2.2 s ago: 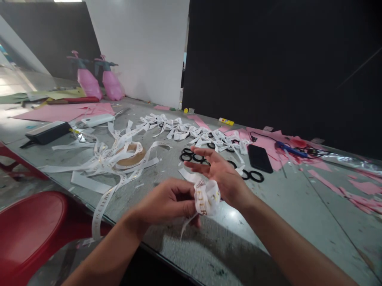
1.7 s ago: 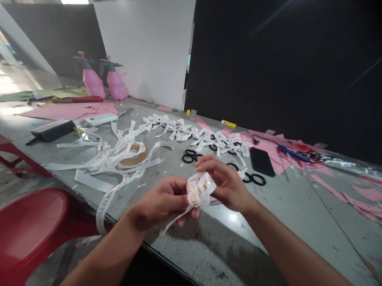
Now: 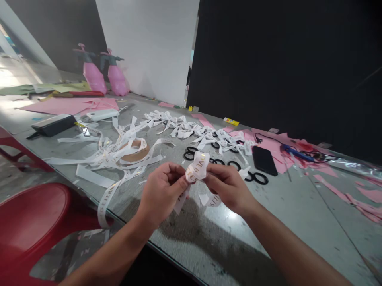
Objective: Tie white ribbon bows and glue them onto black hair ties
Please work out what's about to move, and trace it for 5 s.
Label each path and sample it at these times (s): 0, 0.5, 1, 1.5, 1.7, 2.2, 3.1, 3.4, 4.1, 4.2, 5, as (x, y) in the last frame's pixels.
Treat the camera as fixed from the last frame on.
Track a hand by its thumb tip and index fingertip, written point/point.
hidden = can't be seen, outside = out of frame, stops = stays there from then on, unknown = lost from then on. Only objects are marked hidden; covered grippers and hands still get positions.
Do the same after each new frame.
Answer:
white ribbon with gold lettering: (198, 169) (197, 168) (199, 177) (197, 175) (197, 174) (197, 173) (191, 168) (208, 172) (198, 185) (199, 180) (189, 179)
left hand: (195, 177)/(187, 173) (193, 176)/(191, 169) (201, 182)/(198, 176) (199, 181)/(190, 179) (196, 177)/(193, 177) (194, 177)/(192, 182) (190, 176)/(190, 181) (189, 182)/(184, 190) (195, 193)/(201, 191) (199, 194)/(203, 195) (200, 169)/(201, 166)
right hand: (199, 176)/(192, 180) (198, 170)/(194, 177) (194, 173)/(200, 175) (195, 174)/(195, 176) (197, 171)/(197, 174) (198, 167)/(198, 177) (196, 169)/(190, 172) (232, 148)/(224, 148) (202, 171)/(193, 168) (208, 166)/(197, 164) (197, 167)/(194, 169)

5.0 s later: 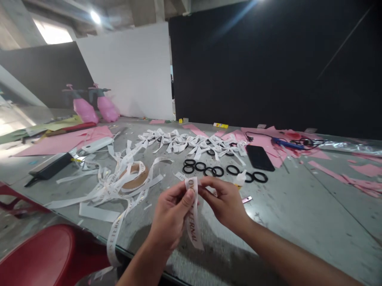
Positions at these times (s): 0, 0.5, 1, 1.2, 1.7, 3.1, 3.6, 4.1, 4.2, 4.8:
white ribbon with gold lettering: (192, 200) (196, 193) (212, 199) (212, 199) (216, 198) (204, 196) (231, 222) (216, 229) (217, 232) (219, 214)
left hand: (198, 190)/(200, 184) (203, 182)/(206, 181) (210, 190)/(212, 185) (211, 193)/(213, 187) (217, 197)/(216, 196) (202, 187)/(202, 195) (229, 236)/(219, 245) (225, 244)/(215, 244) (227, 251)/(216, 249) (221, 217)/(214, 225)
right hand: (196, 186)/(194, 188) (207, 192)/(205, 193) (214, 201)/(208, 195) (214, 200)/(211, 200) (220, 194)/(216, 198) (221, 215)/(213, 216) (225, 205)/(223, 202) (216, 219)/(213, 193) (215, 222)/(207, 204) (216, 208)/(216, 210)

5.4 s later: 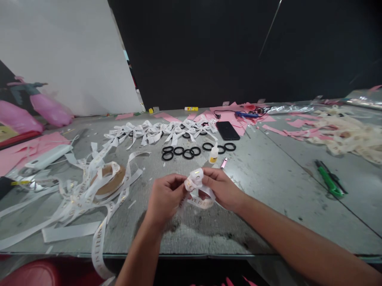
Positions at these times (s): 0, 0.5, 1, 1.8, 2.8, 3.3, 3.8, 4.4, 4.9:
white ribbon with gold lettering: (196, 184) (187, 178) (190, 184) (193, 180) (191, 181) (191, 182) (191, 185) (187, 179) (193, 183)
left hand: (196, 184)/(190, 182) (185, 184)/(182, 188) (188, 185)/(188, 187) (186, 186)/(188, 183) (182, 175)/(182, 183) (183, 174)/(184, 181) (170, 172)/(179, 178) (189, 177)/(186, 178) (194, 180)/(193, 185)
right hand: (197, 175)/(191, 180) (199, 172)/(204, 179) (193, 186)/(189, 187) (195, 180)/(196, 170) (195, 176)/(191, 176) (195, 178)/(189, 173) (202, 173)/(196, 177) (193, 179)/(190, 171) (194, 177)/(189, 176)

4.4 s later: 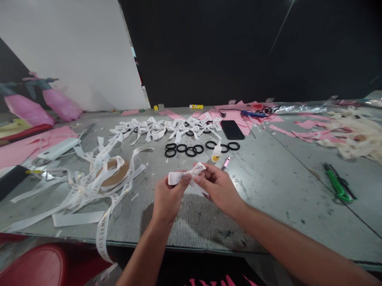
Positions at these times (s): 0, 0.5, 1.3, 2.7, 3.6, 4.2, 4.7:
white ribbon with gold lettering: (189, 175) (194, 179) (195, 177) (195, 175) (194, 175) (192, 176) (179, 171)
left hand: (190, 173)/(187, 174) (195, 176)/(194, 181) (180, 167)/(184, 179) (193, 179)/(186, 165) (187, 170)/(192, 171) (188, 169)/(190, 172) (179, 169)/(178, 165)
right hand: (194, 175)/(192, 167) (195, 173)/(190, 172) (206, 169)/(200, 173) (193, 177)/(190, 178) (200, 170)/(197, 182) (202, 168)/(195, 171) (196, 181)/(203, 167)

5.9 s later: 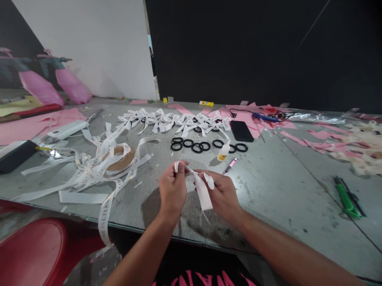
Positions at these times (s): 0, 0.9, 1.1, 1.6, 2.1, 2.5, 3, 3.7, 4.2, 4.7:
white ribbon with gold lettering: (196, 176) (183, 163) (184, 165) (200, 171) (199, 172) (199, 172) (201, 174) (199, 173) (199, 169) (199, 173)
left hand: (181, 161)/(188, 164) (185, 163)/(179, 161) (186, 164)/(180, 161) (194, 167)/(194, 172) (188, 174)/(192, 172) (194, 169)/(194, 172) (193, 176)/(193, 168) (191, 165)/(195, 170) (192, 167)/(195, 172) unknown
right hand: (199, 174)/(190, 177) (194, 179)/(197, 187) (194, 180)/(199, 187) (199, 170)/(197, 170) (202, 166)/(203, 174) (201, 166)/(200, 175) (203, 166)/(204, 177) (201, 170)/(198, 177) (203, 168)/(198, 169) (201, 168)/(197, 171)

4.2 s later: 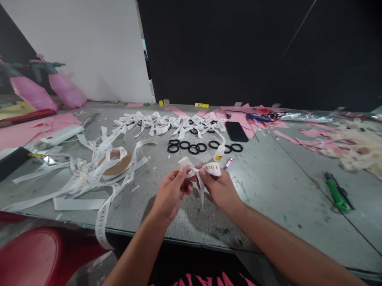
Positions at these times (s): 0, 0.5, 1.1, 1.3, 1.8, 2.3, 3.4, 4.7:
white ribbon with gold lettering: (196, 171) (196, 174) (195, 171) (195, 173) (189, 174) (191, 174) (195, 174) (186, 126)
right hand: (199, 169)/(195, 171) (198, 170)/(194, 173) (197, 171)/(195, 171) (196, 172)/(192, 171) (199, 182)/(189, 171) (198, 175)/(191, 168) (197, 169)/(192, 171) (203, 95)/(197, 98)

